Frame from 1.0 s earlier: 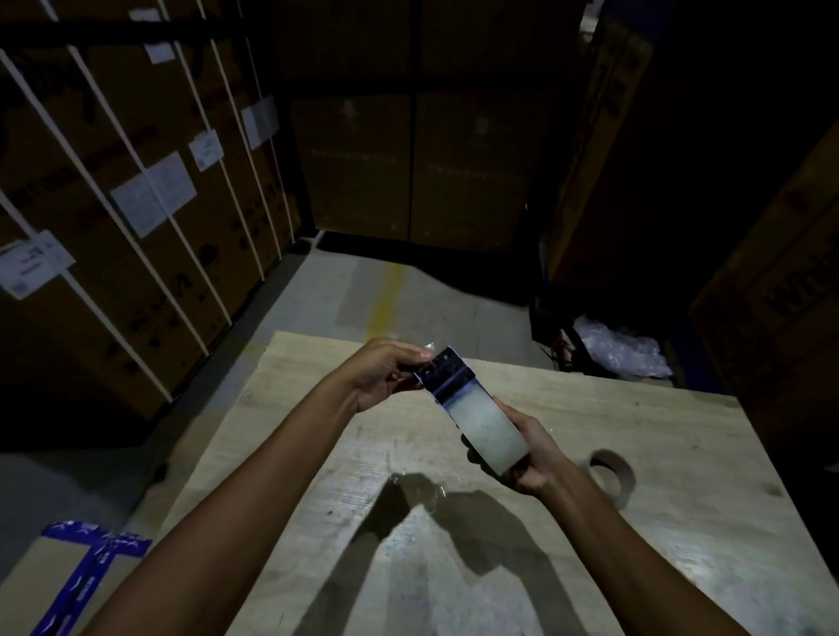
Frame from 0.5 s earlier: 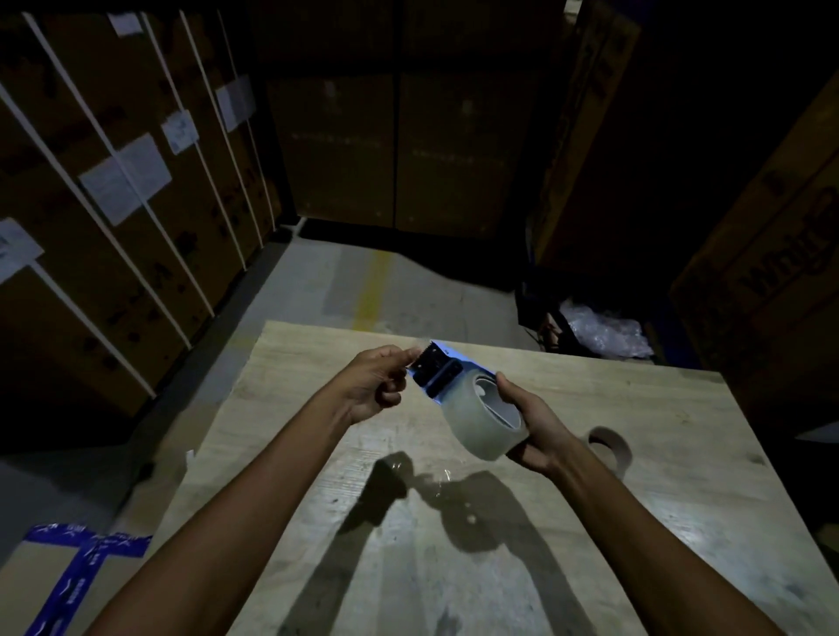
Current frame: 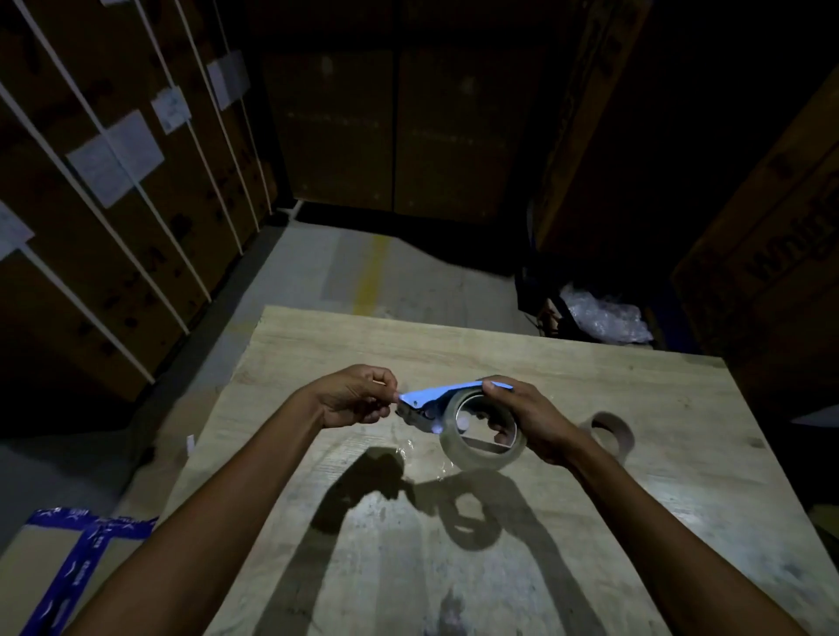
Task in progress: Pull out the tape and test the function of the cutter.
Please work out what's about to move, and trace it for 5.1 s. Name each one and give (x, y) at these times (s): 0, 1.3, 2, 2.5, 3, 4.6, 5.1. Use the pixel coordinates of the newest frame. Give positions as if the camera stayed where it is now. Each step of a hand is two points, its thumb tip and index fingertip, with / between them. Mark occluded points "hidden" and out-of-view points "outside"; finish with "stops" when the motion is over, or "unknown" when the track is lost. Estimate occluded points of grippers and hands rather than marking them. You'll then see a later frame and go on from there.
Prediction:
blue tape dispenser with clear tape roll: (467, 420) (441, 481) (426, 511) (420, 509) (410, 515) hidden (502, 502)
left hand: (396, 402)/(392, 394) (397, 489)/(407, 484) (382, 521)/(383, 523) (386, 535)/(393, 500) (387, 535)/(396, 495) (389, 528)/(398, 495) (415, 493)/(410, 483)
right hand: (483, 382)/(468, 394) (447, 488)/(441, 466) (433, 531)/(429, 496) (419, 533)/(422, 491) (414, 526)/(430, 503) unknown

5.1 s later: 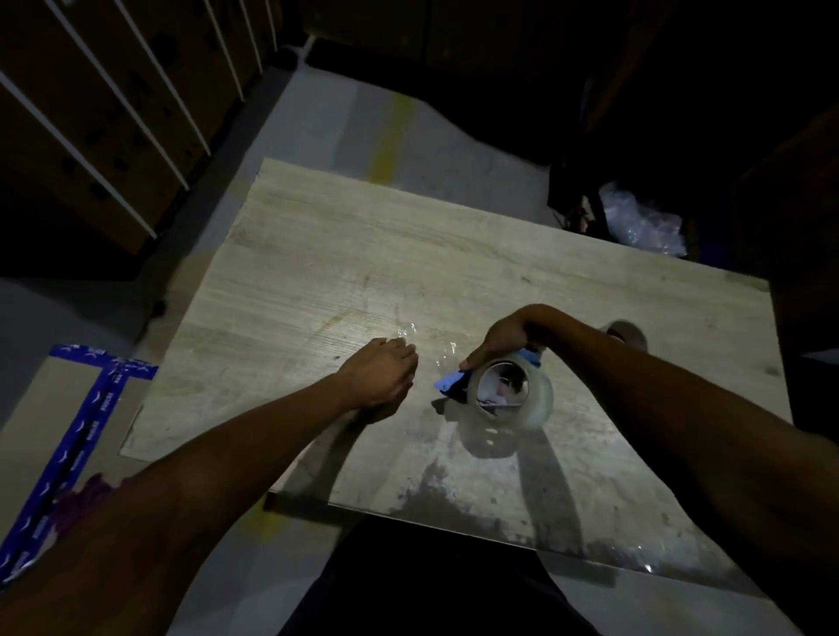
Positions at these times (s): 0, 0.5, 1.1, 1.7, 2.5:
blue tape dispenser with clear tape roll: (499, 392) (509, 385) (517, 387) (510, 392) (479, 390)
left hand: (412, 373)/(408, 364) (456, 334)/(463, 348) (491, 395)/(487, 350) (474, 378)/(478, 356) (467, 369)/(461, 365)
right hand: (459, 374)/(485, 381) (514, 346)/(498, 368) (526, 351)/(505, 371) (519, 354)/(497, 376) (488, 358)/(479, 352)

